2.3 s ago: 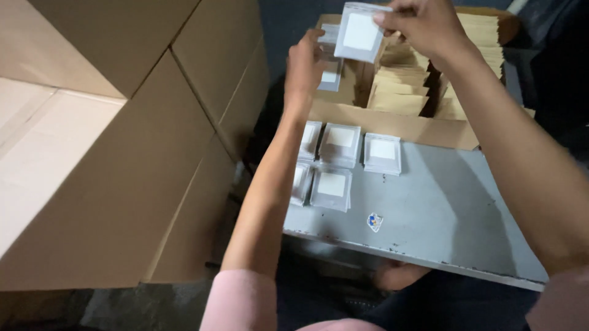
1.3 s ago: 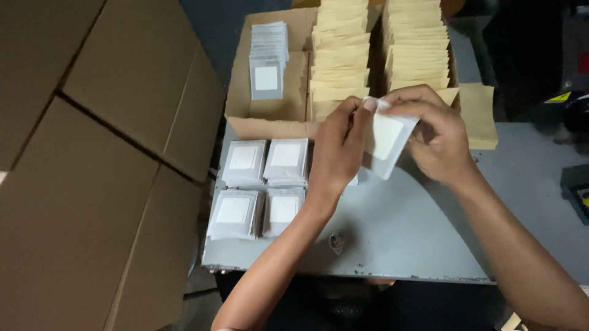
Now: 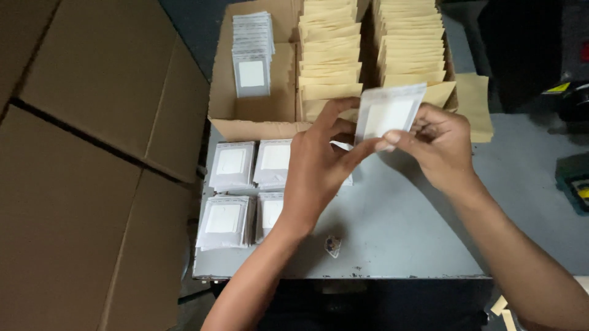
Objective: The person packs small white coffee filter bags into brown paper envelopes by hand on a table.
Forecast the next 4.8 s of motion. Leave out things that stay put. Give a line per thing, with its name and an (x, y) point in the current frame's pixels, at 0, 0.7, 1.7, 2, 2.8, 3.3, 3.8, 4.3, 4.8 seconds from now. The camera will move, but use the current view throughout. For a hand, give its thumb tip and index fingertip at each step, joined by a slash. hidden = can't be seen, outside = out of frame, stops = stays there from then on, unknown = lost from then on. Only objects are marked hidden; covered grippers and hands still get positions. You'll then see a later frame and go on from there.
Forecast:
white coffee filter bag: (388, 117) (377, 108) (374, 115) (373, 99) (384, 107) (373, 119) (371, 116) (338, 161) (331, 158)
left hand: (387, 141)/(358, 109) (373, 133)/(359, 107) (372, 128)/(362, 124) (373, 129)/(359, 112) (366, 132)/(360, 120) (359, 123)/(356, 118) (344, 120)/(346, 122) (315, 172)/(316, 157) (314, 195)/(321, 177)
right hand: (386, 134)/(393, 126) (390, 126)/(394, 109) (395, 113)/(394, 117) (392, 118)/(392, 123) (393, 116)/(399, 113) (386, 122)/(392, 111) (388, 127)/(397, 111) (351, 168)/(351, 147) (350, 158)/(356, 147)

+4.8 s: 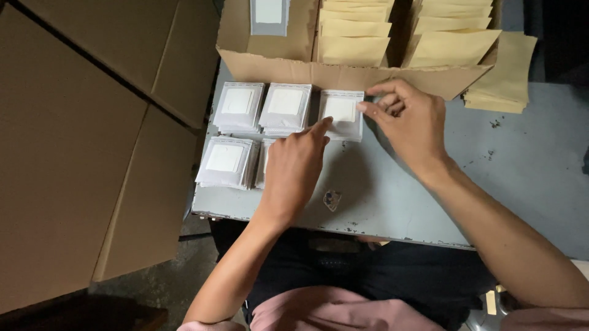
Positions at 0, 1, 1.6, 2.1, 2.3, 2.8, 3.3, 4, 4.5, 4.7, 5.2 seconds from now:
white coffee filter bag: (269, 11) (269, 11) (269, 11) (265, 2) outside outside outside (358, 0) (400, 77) (416, 81) (413, 93)
left hand: (319, 141)/(329, 122) (241, 24)/outside (218, 5)/outside outside outside outside outside outside (401, 42)/(393, 57) (415, 27)/(413, 47) (426, 81)/(414, 93)
right hand: (363, 106)/(372, 94) (367, 94)/(372, 83) outside outside outside outside outside outside (438, 53)/(434, 54) (462, 54)/(468, 6) (419, 92)/(420, 89)

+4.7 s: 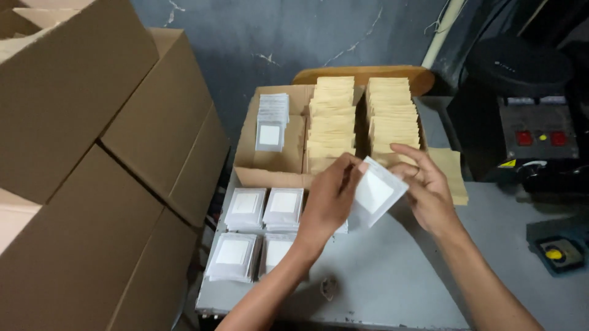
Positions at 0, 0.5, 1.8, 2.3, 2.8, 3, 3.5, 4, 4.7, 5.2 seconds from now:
white coffee filter bag: (375, 191) (375, 201) (363, 174) (367, 175) (368, 177) (373, 196) (368, 196) (362, 206) (361, 214) (376, 227)
left hand: (365, 164)/(367, 173) (376, 195)/(372, 201) (367, 186)/(353, 170) (364, 190)/(357, 173) (354, 173)/(359, 181) (354, 174)/(363, 194) (348, 166)/(357, 181) (354, 182)/(353, 185) (342, 176)/(335, 183) (338, 217)/(338, 204)
right hand: (401, 174)/(398, 148) (376, 200)/(378, 198) (362, 193)/(367, 185) (369, 186)/(373, 185) (391, 168)/(381, 178) (375, 192)/(373, 158) (371, 186)/(381, 158) (368, 179)/(367, 186) (370, 215)/(365, 206) (377, 229)/(379, 202)

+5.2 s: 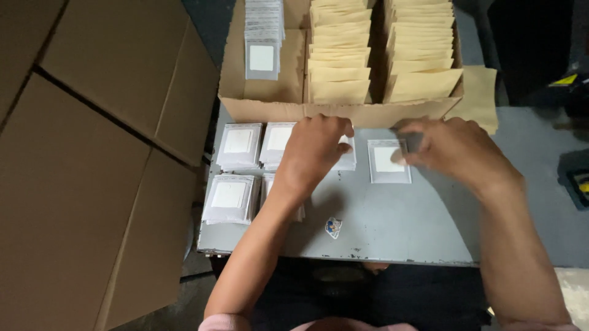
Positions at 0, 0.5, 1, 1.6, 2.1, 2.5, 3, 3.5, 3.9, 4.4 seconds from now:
white coffee filter bag: (388, 160) (384, 152) (384, 148) (385, 153) stops
white coffee filter bag: (261, 59) (261, 59) (261, 59) (261, 59) (261, 59) (261, 59) (259, 48) (256, 36) (253, 25) (293, 64)
left hand: (346, 150)/(346, 136) (348, 164)/(350, 147) (347, 164)/(350, 147) (366, 143)/(354, 129) (237, 58)/(251, 43) (228, 58)/(221, 22) (217, 63)/(220, 23) (219, 65)/(226, 31) (221, 70)/(227, 32) (269, 40)/(279, 40)
right hand: (394, 164)/(397, 131) (394, 176)/(384, 140) (394, 171)/(384, 138) (395, 141)/(380, 126) (333, 55)/(325, 50) (272, 41)/(271, 35) (262, 41)/(257, 23) (269, 39)/(262, 21) (256, 10)/(254, 10) (299, 23)/(299, 24)

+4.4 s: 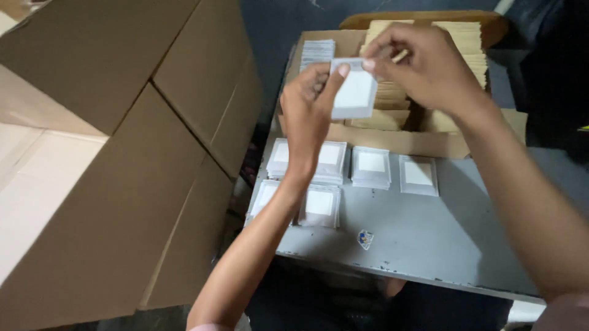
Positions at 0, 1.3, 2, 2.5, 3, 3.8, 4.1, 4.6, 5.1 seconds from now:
white coffee filter bag: (353, 89) (429, 119) (429, 111) (422, 116) (431, 146) (418, 134) (409, 134) (424, 148) (431, 138)
left hand: (346, 69)/(349, 71) (441, 133)/(425, 123) (427, 115)/(420, 125) (411, 104)/(411, 114) (434, 132)/(443, 140) (425, 120)/(416, 121) (407, 108)/(406, 115) (430, 122)/(427, 131) (437, 142)/(427, 134)
right hand: (365, 61)/(364, 61) (443, 117)/(447, 117) (427, 129)/(431, 119) (454, 113)/(435, 123) (435, 136)/(440, 127) (433, 118)/(437, 119) (411, 137)/(420, 131) (425, 121)/(428, 122) (442, 125)/(445, 129)

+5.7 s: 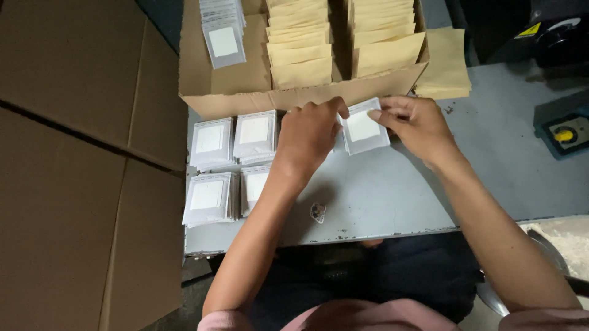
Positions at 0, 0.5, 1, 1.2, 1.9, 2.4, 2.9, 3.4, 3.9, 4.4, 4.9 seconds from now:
white coffee filter bag: (223, 42) (223, 42) (223, 42) (223, 42) (223, 42) (223, 42) (223, 42) (215, 34) (206, 23) (225, 10) (327, 86)
left hand: (335, 126)/(341, 116) (332, 128)/(340, 122) (340, 131)/(347, 127) (343, 120)/(344, 113) (306, 91)/(303, 81) (174, 41)/(187, 5) (187, 41)/(182, 9) (165, 38)/(159, 4) (168, 36)/(163, 11) outside (306, 52)/(307, 67)
right hand: (371, 112)/(376, 105) (365, 152)/(356, 125) (364, 145)/(367, 128) (363, 148)/(365, 126) (364, 131)/(364, 116) (262, 44)/(259, 37) (226, 43)/(221, 24) (203, 6)/(209, 17) (211, 17)/(209, 15) (222, 13)/outside (350, 42)/(342, 51)

